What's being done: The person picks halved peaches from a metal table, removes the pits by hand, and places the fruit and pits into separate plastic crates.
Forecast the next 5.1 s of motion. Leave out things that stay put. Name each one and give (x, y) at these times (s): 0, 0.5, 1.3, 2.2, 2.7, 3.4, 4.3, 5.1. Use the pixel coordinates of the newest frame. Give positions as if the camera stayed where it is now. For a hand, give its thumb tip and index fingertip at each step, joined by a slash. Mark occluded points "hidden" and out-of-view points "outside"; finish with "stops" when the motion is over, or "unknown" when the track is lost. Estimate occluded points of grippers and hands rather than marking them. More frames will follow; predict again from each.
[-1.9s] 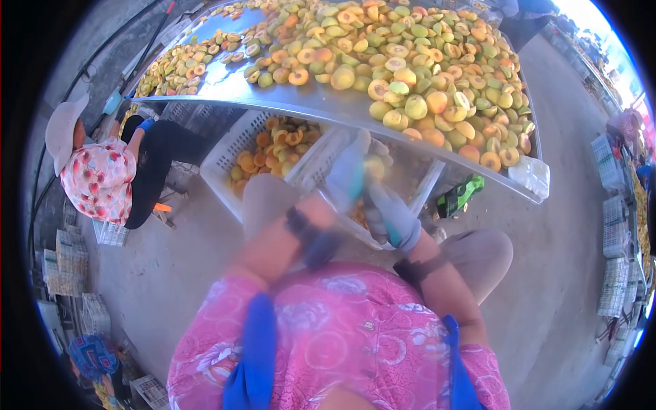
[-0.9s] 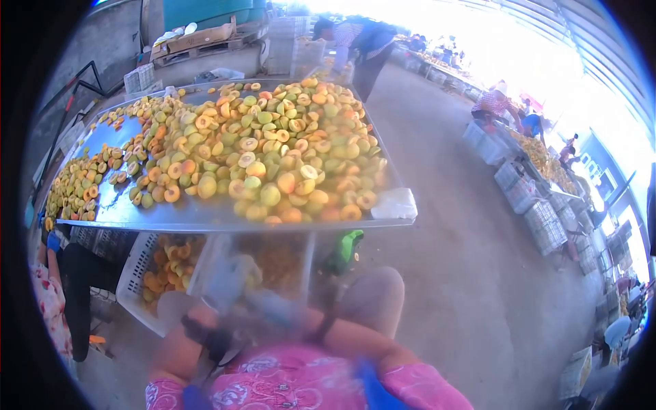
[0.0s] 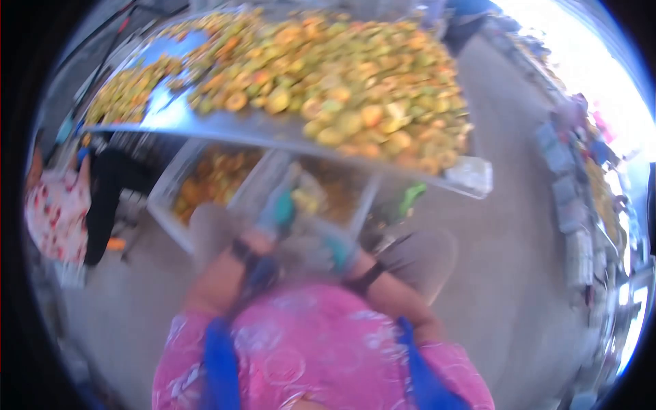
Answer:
small metal pitting knife: hidden (315, 188) (318, 180) (311, 175) (301, 184) (301, 197) (324, 175) (319, 174)
yellow peach half: (316, 129) (316, 129) (310, 128) (295, 146) (304, 173) (305, 184) hidden hidden
yellow peach half: (329, 105) (329, 105) (329, 105) (329, 105) (329, 105) (329, 105) (333, 102) (304, 147)
left hand: (292, 170)/(301, 189) (231, 137)/(236, 136) (305, 137)/(303, 110) (295, 144)/(304, 138) (291, 164)/(308, 160) (297, 159)/(314, 179) (336, 107)/(326, 87) (303, 143)/(313, 138)
right hand: (308, 217)/(301, 233) (324, 193)/(311, 204) (326, 187)/(316, 202) (319, 180)/(310, 189) (308, 187)/(301, 194) (307, 200)/(301, 213) (332, 182)/(318, 195) (325, 177)/(318, 182)

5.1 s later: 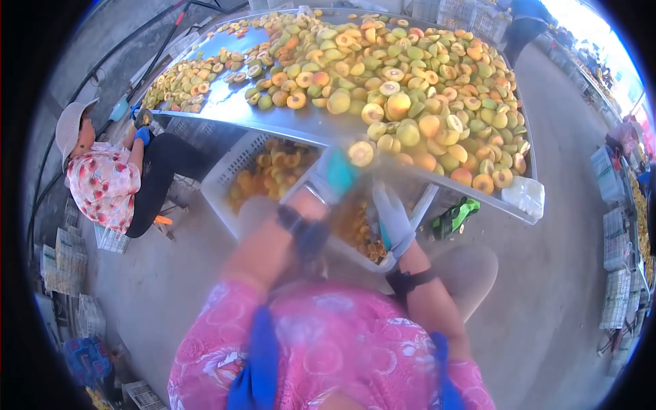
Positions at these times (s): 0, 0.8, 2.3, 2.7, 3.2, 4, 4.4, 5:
small metal pitting knife: (373, 182) (373, 189) (353, 195) (375, 189) (389, 184) (367, 186) (368, 188) (362, 192)
yellow peach half: (361, 154) (373, 176) (316, 165) hidden hidden hidden hidden hidden
yellow-green peach half: (388, 145) (388, 145) (388, 145) (389, 143) (380, 132) (367, 171) (367, 176) (366, 178)
left hand: (360, 149)/(370, 145) (372, 169)/(383, 169) (307, 143)/(322, 151) (387, 140)/(366, 121) (386, 133)/(385, 120) (356, 170)/(369, 159) (355, 171)/(371, 167) (349, 152)/(371, 167)
right hand: (379, 186)/(371, 191) (378, 191)/(367, 199) (367, 200)/(356, 215) (386, 192)/(376, 213) (395, 188)/(383, 205) (373, 188)/(365, 193) (371, 190)/(363, 196) (366, 190)/(355, 209)

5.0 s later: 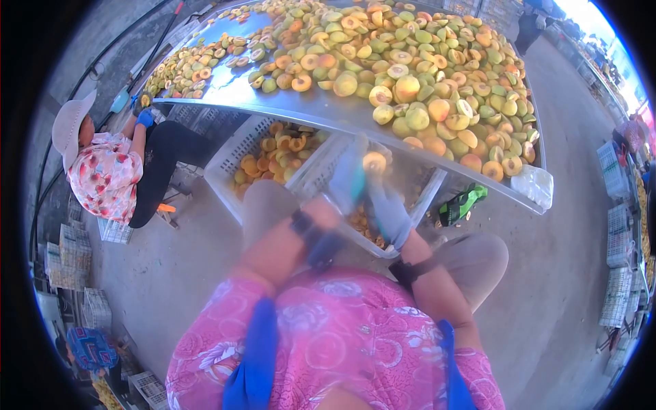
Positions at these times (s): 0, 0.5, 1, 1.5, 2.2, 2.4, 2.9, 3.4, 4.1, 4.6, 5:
small metal pitting knife: (371, 176) (366, 183) (351, 192) (378, 175) (383, 161) (379, 166) (374, 169) (368, 187) (368, 174) (379, 164) (381, 165)
yellow-green peach half: (374, 162) (370, 170) (357, 178) hidden hidden hidden hidden hidden hidden hidden hidden
pale yellow peach half: (383, 114) (383, 114) (383, 114) (383, 114) (372, 112) (371, 140) (374, 157) (372, 175) hidden hidden hidden
yellow-orange peach half: (380, 96) (380, 96) (380, 96) (380, 96) (380, 96) (380, 96) (380, 96) (380, 96) (380, 96) (381, 102) (368, 142)
left hand: (358, 135)/(380, 151) (367, 137)/(384, 164) (357, 150)/(371, 170) (302, 110)/(302, 109) (369, 102)/(379, 102) (369, 134)/(377, 131) (364, 145)/(380, 144) (364, 148)/(372, 164) (325, 105)/(323, 98) (384, 107)/(377, 93) (366, 132)/(374, 128)
right hand: (376, 174)/(364, 194) (370, 184)/(363, 199) (362, 197)/(357, 213) (385, 181)/(371, 190) (387, 170)/(376, 179) (383, 170)/(374, 176) (379, 165)/(369, 183) (373, 190)/(366, 203) (380, 181)/(365, 192) (385, 174)/(370, 181) (383, 172)/(377, 176)

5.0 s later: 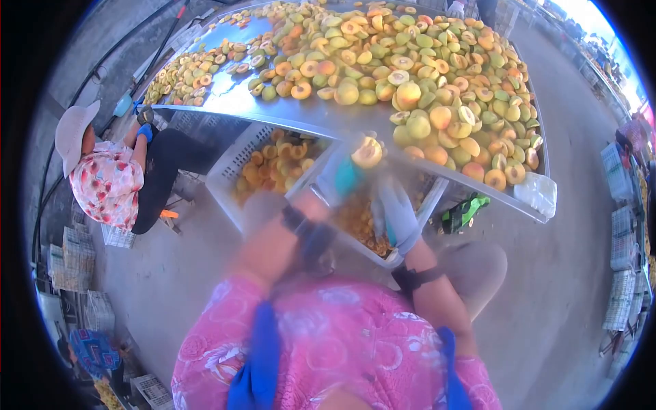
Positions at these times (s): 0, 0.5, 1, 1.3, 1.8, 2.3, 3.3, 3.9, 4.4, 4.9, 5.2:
small metal pitting knife: (380, 177) (375, 182) (369, 193) (364, 193) (357, 201) (349, 199) (359, 184) (370, 176) (371, 181) (366, 192) (366, 194)
yellow-orange peach half: (367, 153) (377, 170) (371, 177) (370, 180) (368, 188) (355, 185) hidden hidden hidden hidden hidden
yellow peach half: (367, 96) (367, 96) (367, 96) (367, 96) (367, 96) (367, 96) (346, 92) (361, 157) (370, 169) (370, 177) (372, 181)
left hand: (365, 143)/(373, 138) (364, 159)/(377, 159) (353, 155)/(373, 168) (357, 152)/(378, 170) (364, 163)/(373, 181) (346, 158)/(368, 178) (350, 101)/(347, 86) (355, 152)/(363, 147) (357, 156)/(373, 155) (354, 147)/(374, 163) (358, 151)/(378, 167)
right hand: (382, 185)/(376, 188) (376, 191)/(370, 193) (374, 198)/(365, 207) (372, 196)/(363, 210) (361, 203)/(356, 217) (361, 196)/(348, 209) (367, 188)/(356, 203) (370, 187)/(365, 188) (373, 189)/(365, 192) (372, 197)/(360, 204) (372, 196)/(362, 207)

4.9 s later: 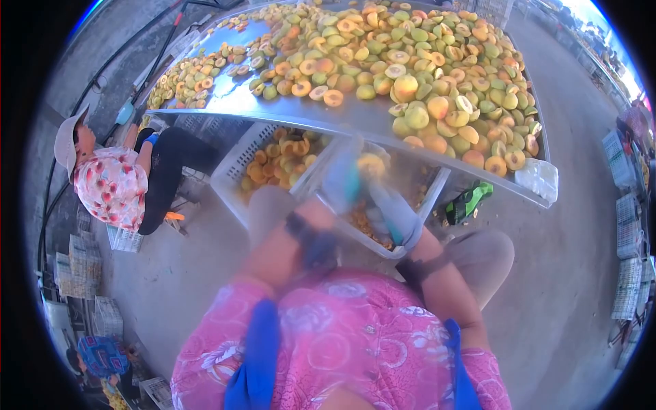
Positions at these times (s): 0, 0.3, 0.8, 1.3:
small metal pitting knife: (367, 179) (367, 182) (363, 191) (348, 186)
yellow peach half: (370, 165) (372, 169) (372, 179) (352, 171)
left hand: (353, 137)/(374, 152) (357, 141)/(378, 156) (370, 153)/(380, 169) (332, 142)/(347, 149)
right hand: (373, 184)/(361, 192) (373, 183)/(364, 195) (365, 193)/(358, 206) (362, 188)/(353, 205)

